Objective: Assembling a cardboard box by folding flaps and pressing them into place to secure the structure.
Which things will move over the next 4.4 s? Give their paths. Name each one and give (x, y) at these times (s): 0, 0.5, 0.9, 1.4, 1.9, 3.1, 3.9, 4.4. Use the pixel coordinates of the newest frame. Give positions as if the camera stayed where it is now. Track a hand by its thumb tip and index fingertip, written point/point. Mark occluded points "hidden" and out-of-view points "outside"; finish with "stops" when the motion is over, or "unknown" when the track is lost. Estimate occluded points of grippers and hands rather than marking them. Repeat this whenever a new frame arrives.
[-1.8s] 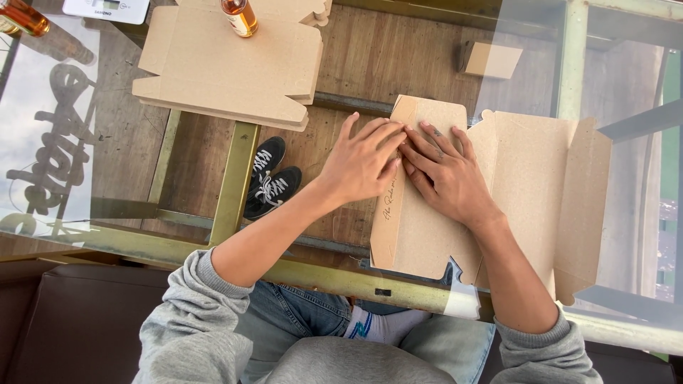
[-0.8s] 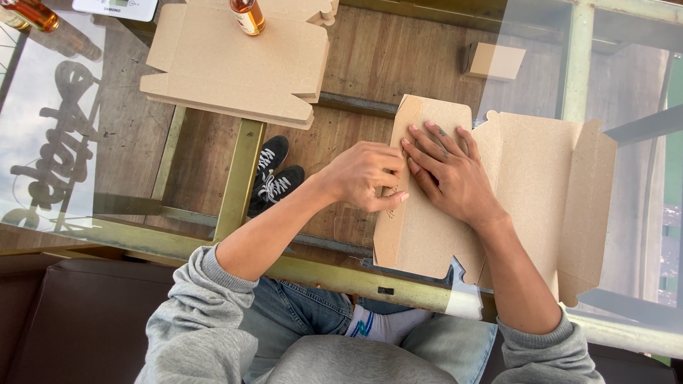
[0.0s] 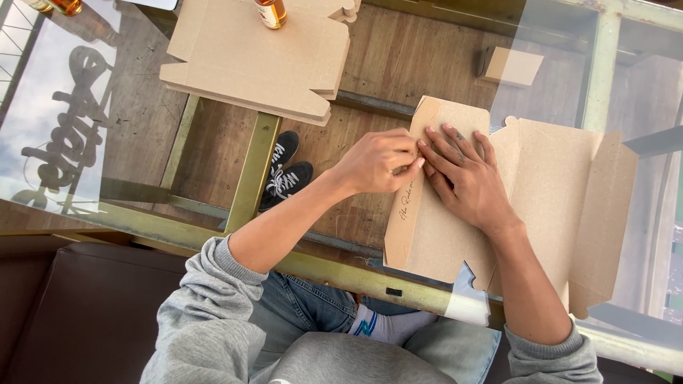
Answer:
left hand: (419, 160)/(403, 171) (417, 147)/(407, 159) (416, 162)/(400, 173) (410, 172)/(410, 172) (412, 178)/(403, 180) (410, 148)/(418, 134) (410, 174)/(404, 171) (402, 221)/(388, 204)

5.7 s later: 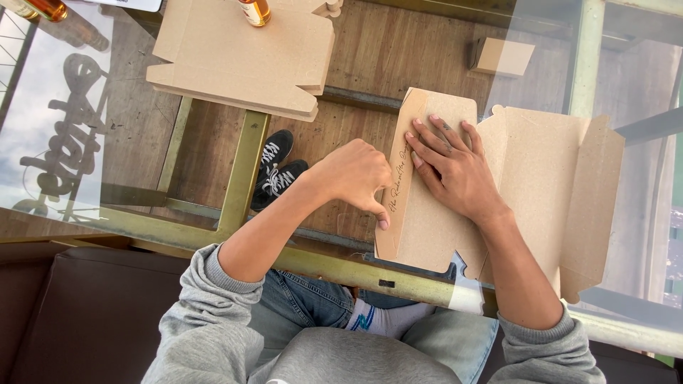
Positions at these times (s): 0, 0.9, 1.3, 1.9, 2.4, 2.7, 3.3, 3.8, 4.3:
left hand: (386, 235)/(362, 190) (412, 187)/(374, 172) (405, 151)/(403, 137) (400, 145)/(394, 145) (400, 144)/(406, 129) (401, 146)/(399, 139) (403, 141)/(399, 140) (341, 83)/(306, 52) (343, 83)/(306, 51)

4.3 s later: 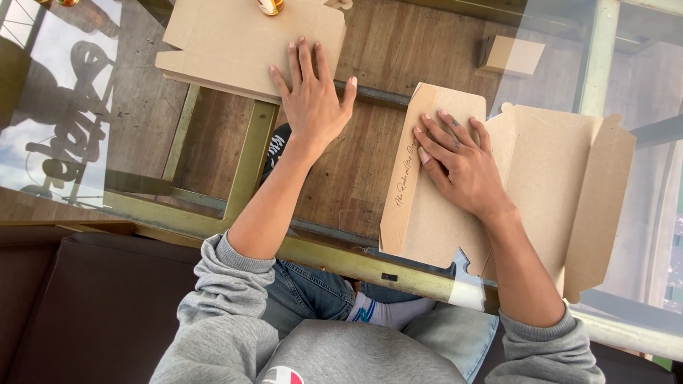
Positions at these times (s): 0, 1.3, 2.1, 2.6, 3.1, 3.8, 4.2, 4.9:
left hand: (353, 77)/(317, 43) (406, 127)/(364, 64) (404, 133)/(364, 65) (404, 137)/(364, 66) (403, 139)/(364, 67) (401, 131)/(367, 73) (400, 128)/(412, 112) (404, 136)/(409, 125)

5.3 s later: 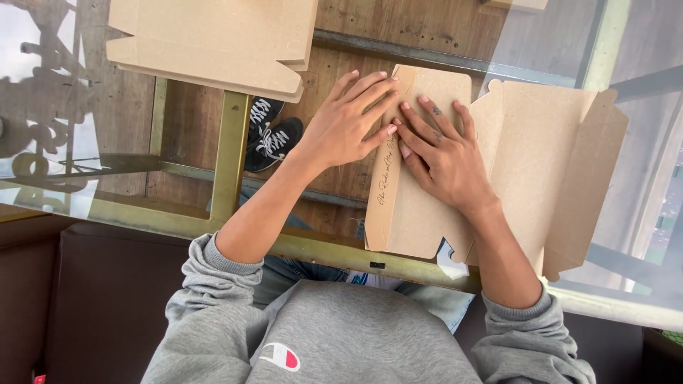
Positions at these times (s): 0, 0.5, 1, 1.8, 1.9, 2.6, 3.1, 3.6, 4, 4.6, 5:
left hand: (395, 128)/(397, 96) (392, 129)/(396, 115) (389, 125)/(401, 100) (388, 127)/(405, 95) (387, 126)/(405, 97) (388, 124)/(399, 106) (387, 124)/(405, 99) (383, 126)/(401, 98) (384, 126)/(404, 97) (385, 125)/(398, 100) (377, 161)/(382, 135)

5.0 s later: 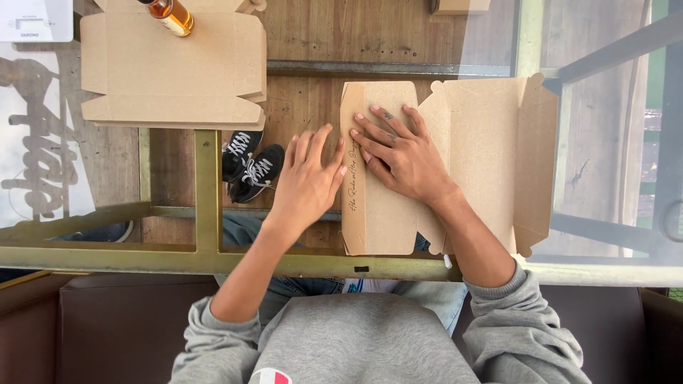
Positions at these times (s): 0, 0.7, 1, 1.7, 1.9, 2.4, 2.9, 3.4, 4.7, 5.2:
flat cardboard box blank with script lettering: (448, 167) (448, 165) (447, 164) (447, 162) (447, 162) (447, 160) (445, 160) (448, 156) (447, 149) (449, 149)
left hand: (341, 169)/(342, 144) (349, 244)/(348, 215) (353, 226)/(341, 199) (344, 126)/(333, 107) (343, 126)/(337, 100) (350, 221)/(331, 185) (349, 228)/(328, 190) (344, 208)/(341, 193) (350, 145)/(338, 111) (346, 196)/(330, 162)
right hand: (365, 152)/(352, 136) (364, 152)/(352, 136) (363, 151)/(351, 135) (363, 149)/(348, 130) (364, 148)/(350, 132) (363, 148)/(349, 130) (348, 184)/(349, 130) stops

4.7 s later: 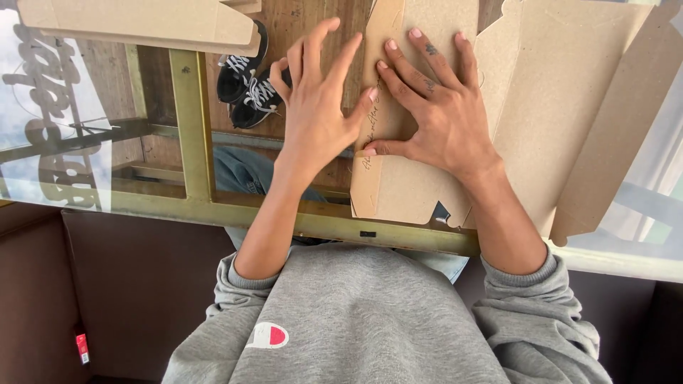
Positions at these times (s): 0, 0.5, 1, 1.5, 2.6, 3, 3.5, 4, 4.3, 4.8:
left hand: (373, 91)/(360, 41) (361, 162)/(344, 114) (350, 191)/(337, 153) (355, 150)/(337, 118) (357, 177)/(341, 148) (357, 147)/(340, 129) (371, 73)/(353, 53) (358, 147)/(340, 127) (354, 180)/(338, 155) (362, 159)/(341, 142)
right hand: (358, 153)/(379, 63) (362, 149)/(378, 63) (362, 152)/(377, 63) (369, 131)/(377, 66) (371, 119)/(379, 65) (371, 119)/(378, 65) (378, 108)/(379, 67) stops

